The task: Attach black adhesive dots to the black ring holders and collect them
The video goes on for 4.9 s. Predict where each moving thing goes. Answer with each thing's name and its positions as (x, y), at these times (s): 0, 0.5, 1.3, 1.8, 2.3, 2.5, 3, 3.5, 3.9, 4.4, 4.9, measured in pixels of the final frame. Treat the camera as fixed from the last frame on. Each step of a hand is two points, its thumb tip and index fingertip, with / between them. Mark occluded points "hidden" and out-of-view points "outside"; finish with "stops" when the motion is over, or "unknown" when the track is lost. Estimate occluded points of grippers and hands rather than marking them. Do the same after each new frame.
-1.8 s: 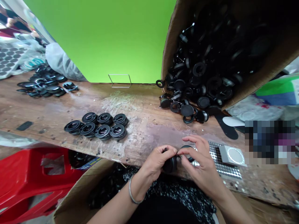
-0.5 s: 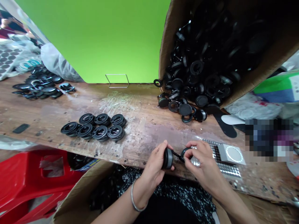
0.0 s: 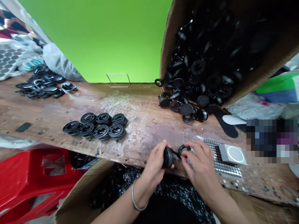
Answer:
black ring holder: (170, 157) (169, 157) (163, 155) (165, 158) (165, 160) (163, 159) (186, 171) (168, 157) (166, 155) (169, 158) (170, 161)
left hand: (167, 140)/(170, 149) (166, 141)/(169, 149) (162, 140)/(164, 146) (166, 141)/(168, 150) (167, 144)/(169, 150) (165, 144)/(167, 150) (188, 165)/(189, 175) (158, 132)/(167, 151) (159, 132)/(167, 149) (161, 135)/(169, 151) (164, 139)/(169, 152)
right hand: (186, 155)/(182, 157) (185, 159)/(180, 158) (179, 158)/(173, 155) (172, 158)/(166, 154) (175, 161)/(169, 156) (181, 163)/(174, 152) (198, 150)/(190, 162) (206, 150)/(203, 152) (205, 149)/(204, 151) (179, 162)/(174, 164) (182, 168)/(176, 169)

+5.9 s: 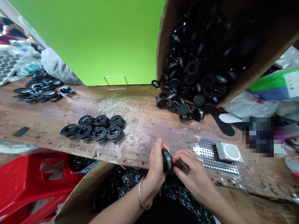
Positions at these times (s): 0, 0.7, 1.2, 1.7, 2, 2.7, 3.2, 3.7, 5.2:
black ring holder: (167, 161) (168, 156) (167, 157) (165, 158) (166, 159) (167, 160) (165, 157) (160, 156) (113, 149)
left hand: (162, 141)/(169, 155) (158, 135)/(165, 147) unknown
right hand: (179, 167)/(176, 167) (204, 151)/(202, 154) (203, 151)/(202, 154) (189, 155)/(187, 156) (184, 156)/(180, 156) (184, 155)/(182, 158) (182, 156)/(177, 155) (179, 162)/(176, 145) (123, 160)/(118, 143)

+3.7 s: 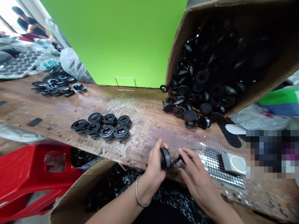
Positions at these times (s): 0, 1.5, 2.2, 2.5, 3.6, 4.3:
black ring holder: (167, 159) (122, 147) (105, 107) stops
black ring holder: (190, 117) (190, 117) (190, 117) (190, 117) (153, 128) (160, 156)
left hand: (163, 139)/(166, 149) (132, 162)/(134, 143) (112, 109)/(107, 103) (133, 103)/(131, 98) (155, 120)/(157, 118) (160, 139)/(163, 151)
right hand: (185, 168)/(183, 150) (128, 159)/(125, 141) unknown

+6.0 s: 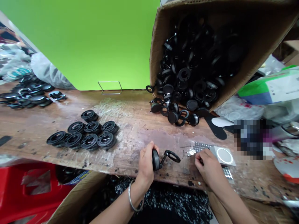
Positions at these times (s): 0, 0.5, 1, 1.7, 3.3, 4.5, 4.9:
black ring holder: (158, 160) (160, 163) (161, 165) (163, 158) (162, 164) (159, 161) (161, 164)
left hand: (154, 143)/(158, 155) (156, 145)/(160, 158) (156, 148)/(160, 160) (171, 162)/(166, 156) unknown
right hand: (198, 159)/(196, 162) (184, 161)/(182, 164) (172, 161)/(168, 161) (195, 147)/(193, 148) (172, 169)/(165, 159) (177, 160)/(174, 162) (173, 162)/(170, 163)

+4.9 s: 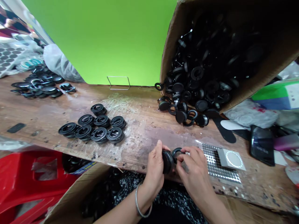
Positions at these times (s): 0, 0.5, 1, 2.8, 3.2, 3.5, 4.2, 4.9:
black ring holder: (169, 161) (166, 159) (170, 162) (145, 179) (112, 102) (110, 111) stops
black ring holder: (164, 105) (164, 105) (164, 105) (164, 105) (164, 105) (164, 105) (164, 105) (145, 128)
left hand: (161, 141)/(169, 151) (159, 140)/(166, 149) (165, 143)/(170, 153) (149, 148)/(165, 159) (124, 103)/(118, 100) (120, 106)/(115, 106) (165, 107)/(162, 102) (148, 134)/(146, 127)
right hand: (182, 160)/(179, 161) (179, 163)/(173, 161) (184, 170)/(175, 162) (151, 167)/(146, 150) (172, 163)/(169, 153) (184, 170)/(179, 167) (200, 168)/(194, 164) (272, 172)/(286, 172)

